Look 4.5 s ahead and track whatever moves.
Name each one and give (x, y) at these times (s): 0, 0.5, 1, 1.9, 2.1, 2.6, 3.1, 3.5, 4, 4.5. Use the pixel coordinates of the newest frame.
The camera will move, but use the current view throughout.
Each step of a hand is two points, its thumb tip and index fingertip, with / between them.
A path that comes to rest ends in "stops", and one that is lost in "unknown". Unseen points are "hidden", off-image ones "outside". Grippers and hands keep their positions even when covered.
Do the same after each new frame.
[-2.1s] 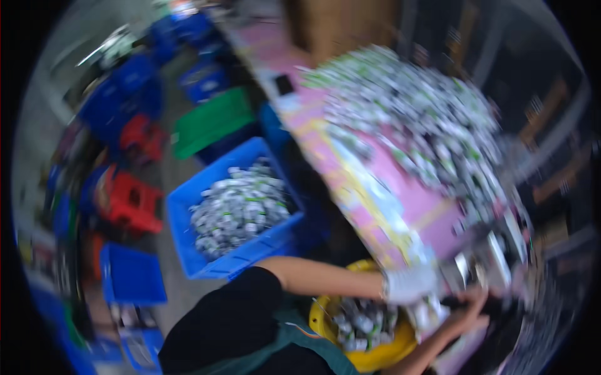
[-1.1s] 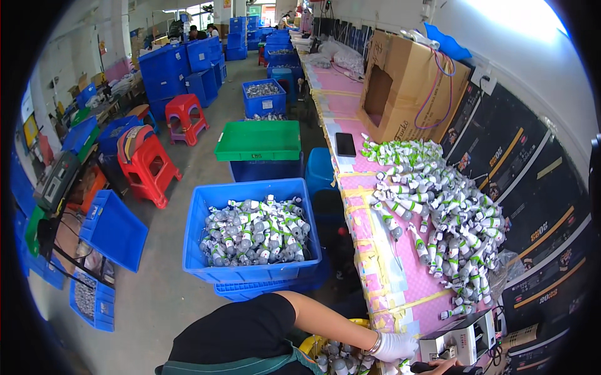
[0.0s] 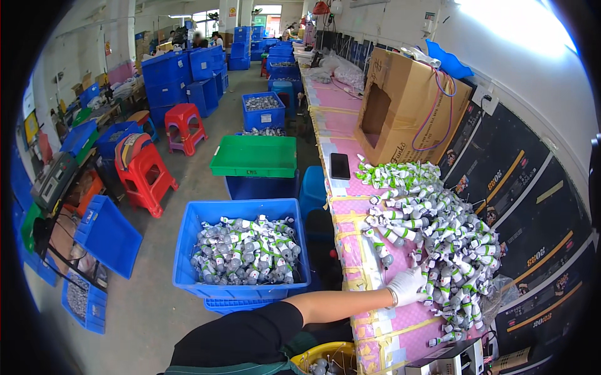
white and green toy arm: (420, 278) (406, 279) (391, 335) (390, 338) (392, 338) (388, 344) (390, 356) (391, 365) outside outside
left hand: (424, 296)/(420, 284) (401, 290)/(405, 286) (383, 333)/(393, 330) (388, 340)/(415, 321) (390, 340)/(411, 325) (377, 345)/(388, 340) outside outside outside/(395, 370) outside/(391, 374)
right hand: outside (482, 374)/outside outside (482, 371)/(485, 371) (481, 373)/(486, 373) (476, 366)/(479, 367) (481, 370)/(481, 371) outside (480, 373)/(484, 373) (464, 373)/outside

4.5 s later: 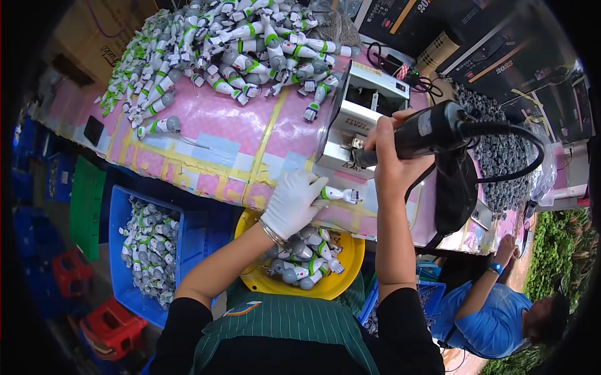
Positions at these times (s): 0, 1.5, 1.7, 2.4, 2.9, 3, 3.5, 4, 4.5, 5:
black electric screwdriver: (418, 134) (390, 169) (388, 169) (392, 170) (436, 155) (439, 149) (413, 117) (414, 167) (398, 168) (387, 180)
white and green toy arm: (333, 193) (329, 191) (327, 191) (328, 189) (312, 249) (315, 254) hidden hidden hidden hidden
white and green toy arm: (160, 127) (160, 127) (160, 127) (160, 127) (160, 127) (160, 127) (177, 141) (328, 199) stops
left hand: (322, 203)/(323, 182) (321, 200)/(325, 181) (321, 198)/(324, 182) (323, 197)/(328, 174) (307, 258)/(317, 225) (276, 228)/(278, 191) (189, 146)/(179, 136) (323, 210)/(327, 191) stops
right hand: (384, 116)/(394, 113) (358, 159)/(372, 144) (356, 162)/(370, 146) (362, 152)/(370, 152) (411, 138)/(419, 125) (419, 125)/(426, 115) (386, 105)/(396, 105) (386, 150)/(396, 144) (366, 156)/(377, 147) (355, 169)/(369, 159)

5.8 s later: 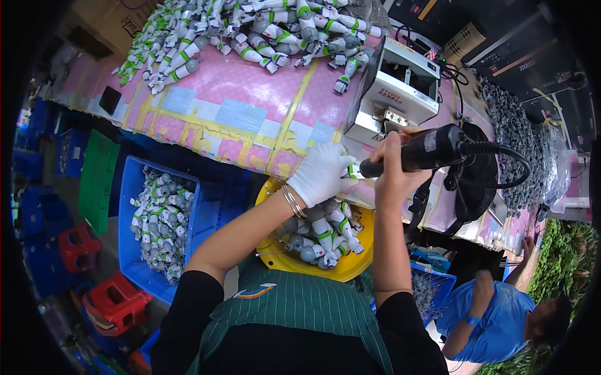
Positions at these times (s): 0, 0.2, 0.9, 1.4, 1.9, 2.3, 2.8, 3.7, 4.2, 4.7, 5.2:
black electric screwdriver: (418, 153) (441, 156) (464, 134) (469, 114) (453, 113) (441, 143) (419, 148) (419, 151) (470, 159) (468, 144) (452, 104)
white and green toy arm: (351, 172) (351, 211) hidden hidden hidden hidden hidden hidden hidden hidden hidden
white and green toy arm: hidden hidden (226, 62) (285, 103) (297, 143) (353, 167) (353, 167) (353, 168) (355, 242) hidden hidden
white and green toy arm: hidden hidden hidden (285, 80) (283, 81) (283, 81) (283, 81) (283, 81) (283, 81) (283, 81) (307, 122)
left hand: (350, 182)/(350, 165) (343, 215)/(340, 202) (219, 79)/(210, 70) (265, 94)/(270, 82) (288, 153)/(293, 131) (343, 178)/(349, 158) (343, 177)/(350, 158) (345, 176)/(350, 157) (349, 239)/(350, 237) (316, 185)/(331, 172) (303, 131)/(307, 113)
right hand: (391, 134)/(402, 129) (421, 134)/(429, 125) (450, 115)/(457, 108) (448, 93)/(454, 90) (426, 95)/(435, 92) (412, 124)/(423, 118) (384, 134)/(398, 129) (390, 130)/(396, 134) (451, 134)/(457, 128) (449, 117)/(455, 111) (423, 87)/(434, 87)

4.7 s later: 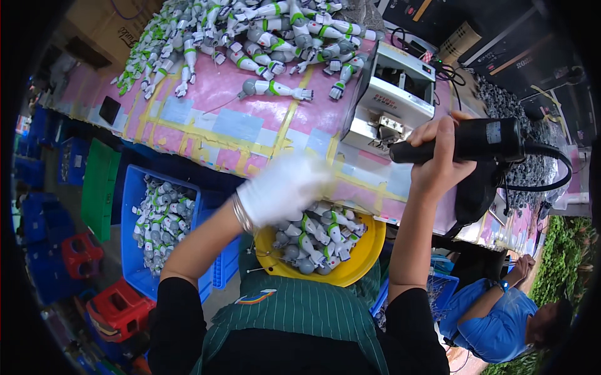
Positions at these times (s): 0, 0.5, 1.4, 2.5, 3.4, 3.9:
black electric screwdriver: (462, 142) (444, 102) (421, 161) (431, 160) (465, 119) (444, 112)
white and green toy arm: (274, 89) (300, 128) (357, 177) (352, 204) hidden hidden
white and green toy arm: (189, 66) (189, 66) (189, 66) (189, 66) (234, 85) (269, 131)
left hand: (311, 190)/(326, 177) (297, 137)/(300, 119) (350, 188)/(354, 172) (355, 210)/(349, 194) (236, 106)/(239, 95) (254, 135)/(266, 117)
right hand: (441, 117)/(447, 109) (413, 87)/(424, 87) (391, 147)/(405, 139) (405, 142)/(416, 133) (443, 94)/(449, 92) (414, 95)/(425, 94)

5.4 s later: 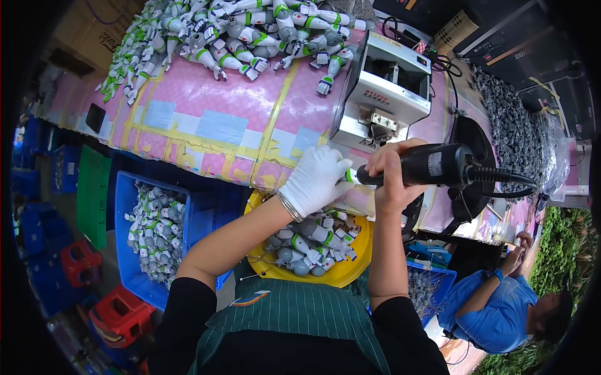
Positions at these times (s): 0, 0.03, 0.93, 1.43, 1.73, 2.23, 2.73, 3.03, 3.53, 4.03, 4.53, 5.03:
black electric screwdriver: (420, 166) (420, 165) (467, 121) (445, 106) (442, 126) (447, 150) (426, 151) (417, 158) (415, 161) (421, 156) (455, 148) (456, 154)
white and green toy arm: (206, 60) (206, 60) (206, 60) (212, 62) (218, 69) (346, 178) (348, 174) (346, 173) (347, 173) (346, 192) hidden hidden
left hand: (347, 183)/(346, 168) (347, 183)/(346, 168) (248, 117)/(251, 103) (205, 55)/(204, 54) (213, 63)/(218, 54) (328, 187)/(343, 167) (339, 183)/(345, 162) (342, 183)/(344, 164) (345, 184)/(343, 167) (343, 194)/(344, 176) (161, 64)/(147, 52) (169, 69)/(163, 59)
right hand: (387, 150)/(402, 142) (387, 149)/(402, 142) (443, 96)/(450, 90) (412, 88)/(424, 89) (418, 105)/(424, 105) (423, 129)/(431, 123) (396, 134)/(411, 124) (384, 144)/(400, 133) (383, 145)/(398, 138) (393, 137)/(405, 130) (441, 127)/(449, 114) (444, 132)/(452, 123)

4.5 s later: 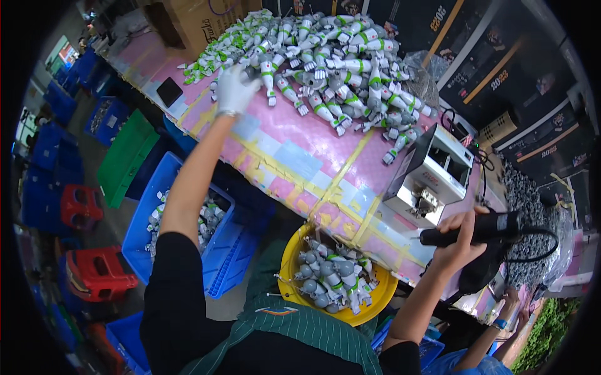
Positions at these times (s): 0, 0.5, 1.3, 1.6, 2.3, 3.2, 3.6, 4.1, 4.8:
black electric screwdriver: (474, 229) (474, 234) (488, 236) (482, 200) (457, 224) (444, 236) (445, 233) (478, 235) (473, 194)
white and green toy arm: hidden (256, 82) (312, 150) (308, 175) (385, 237) (385, 239) (384, 237) (337, 297) hidden
left hand: (258, 83)/(248, 65) (256, 89)/(253, 76) (308, 150)/(317, 132) (301, 181)/(309, 164) (377, 244)/(386, 231) (381, 246)/(383, 235) (381, 244)/(384, 233) (324, 300)/(340, 285) (351, 167)/(358, 165)
right hand: (468, 211)/(475, 203) (469, 216)/(476, 210) (483, 217)/(489, 208) (466, 178)/(474, 179) (440, 208)/(450, 204) (426, 220)/(436, 217) (429, 214)/(436, 216) (466, 216)/(472, 211) (453, 176)/(462, 178)

